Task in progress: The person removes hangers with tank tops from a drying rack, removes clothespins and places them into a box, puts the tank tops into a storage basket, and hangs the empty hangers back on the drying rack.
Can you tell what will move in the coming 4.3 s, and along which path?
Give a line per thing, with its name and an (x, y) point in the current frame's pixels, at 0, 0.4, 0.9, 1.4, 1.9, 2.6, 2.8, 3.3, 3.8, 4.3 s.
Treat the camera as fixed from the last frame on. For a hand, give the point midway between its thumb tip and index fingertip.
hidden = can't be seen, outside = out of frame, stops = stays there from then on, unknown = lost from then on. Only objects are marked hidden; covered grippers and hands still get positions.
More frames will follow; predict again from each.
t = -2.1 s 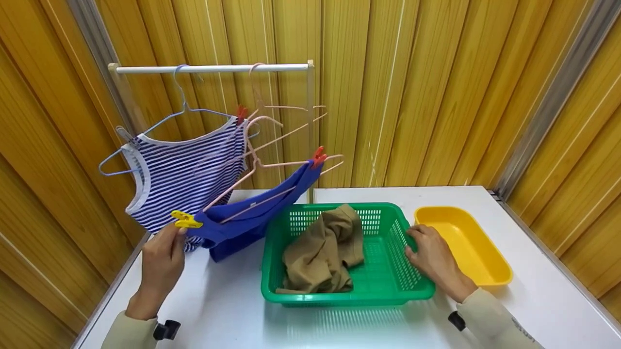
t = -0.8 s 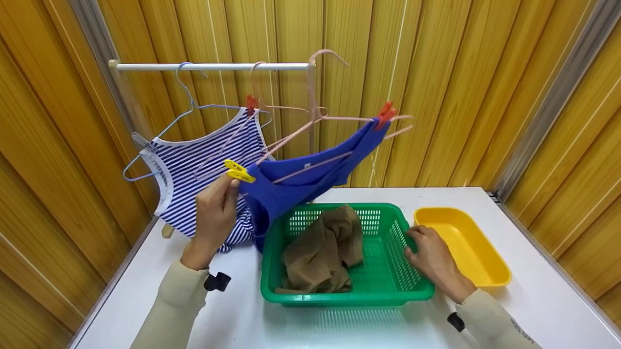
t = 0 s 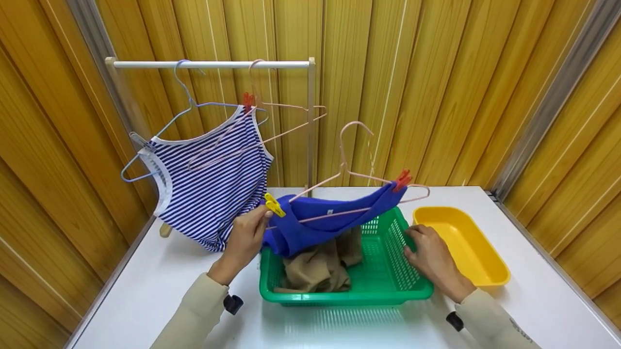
pink wire hanger: (344, 174) (347, 190) (347, 202) stops
blue tank top: (325, 219) (321, 226) stops
red clothespin: (403, 180) (397, 198) (397, 210) (395, 209) (396, 209) (395, 213) (395, 215) (399, 215) (402, 211) (415, 205)
yellow clothespin: (275, 205) (280, 213) (281, 224) (281, 227) stops
left hand: (277, 219) (282, 227) (282, 237) (283, 241) stops
right hand: (411, 242) (410, 242) (410, 242) (412, 235) (414, 208) (405, 211) (406, 213) (409, 212) (414, 209) (428, 205)

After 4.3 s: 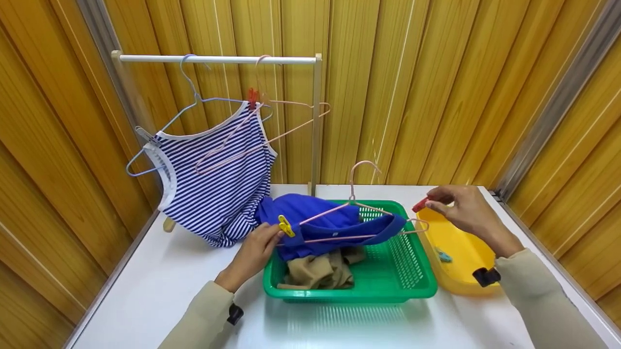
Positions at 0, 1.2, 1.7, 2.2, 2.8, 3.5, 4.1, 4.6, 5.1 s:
blue tank top: (320, 225) (320, 225) (320, 225) (320, 225) (313, 223) (301, 239) stops
red clothespin: (420, 205) (455, 275) stops
yellow clothespin: (286, 226) (286, 226) (286, 226) (287, 227) (288, 226) (287, 228) (284, 226) (286, 228) (289, 211)
right hand: (433, 205) (447, 237) (437, 223) (406, 226) (350, 230) (294, 226) (287, 230) (289, 227) (290, 221)

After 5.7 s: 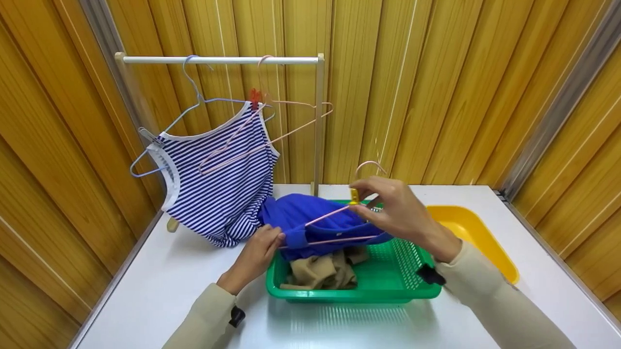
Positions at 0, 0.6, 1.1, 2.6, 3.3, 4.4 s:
yellow clothespin: (354, 197) (431, 186) (450, 204) (457, 255) stops
right hand: (355, 203) (432, 193) (451, 209) (451, 229) (409, 220) (409, 220)

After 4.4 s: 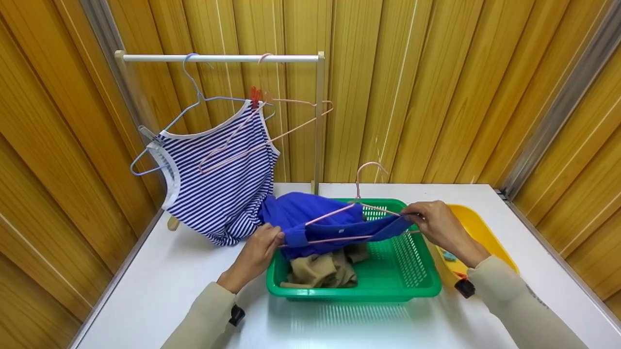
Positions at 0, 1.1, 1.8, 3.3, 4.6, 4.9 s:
left hand: (285, 243) (284, 244) (281, 246) (283, 247) (297, 230) (319, 229)
right hand: (409, 219) (435, 217) (429, 236) (417, 233) (420, 238) (419, 237)

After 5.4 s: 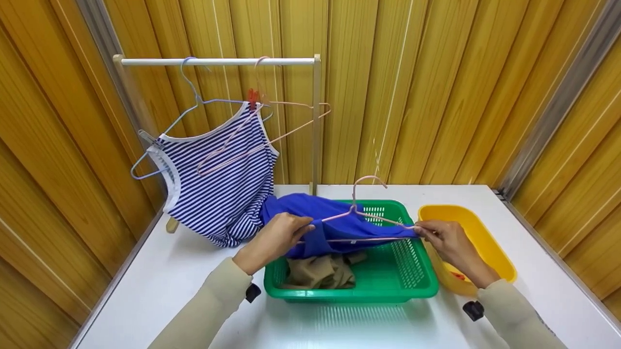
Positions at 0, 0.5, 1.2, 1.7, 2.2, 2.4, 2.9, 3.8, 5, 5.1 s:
pink wire hanger: (353, 211) (353, 211) (354, 210) (355, 211) (352, 209) (351, 208) (349, 208) (347, 201) (322, 175) (319, 173)
blue tank top: (327, 224) (323, 222) (317, 231) stops
left hand: (318, 233) (300, 224) (261, 238) (262, 254) (266, 246) (269, 243) (284, 237) (280, 232) (259, 220) (257, 219)

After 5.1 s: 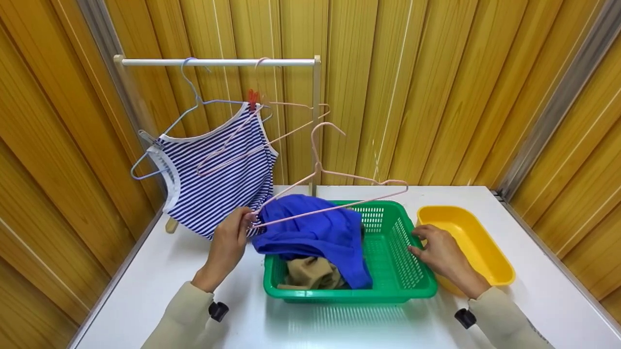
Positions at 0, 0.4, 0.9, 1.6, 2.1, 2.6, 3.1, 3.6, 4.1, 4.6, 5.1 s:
pink wire hanger: (318, 174) (307, 167) (286, 163) (258, 156) (240, 150) (228, 141) (234, 123) (237, 115) (247, 105) (262, 99) (272, 101)
left hand: (256, 219) (246, 216) (228, 214) (202, 212) (183, 210) (175, 204) (186, 193) (195, 187) (204, 176) (221, 165) (233, 163)

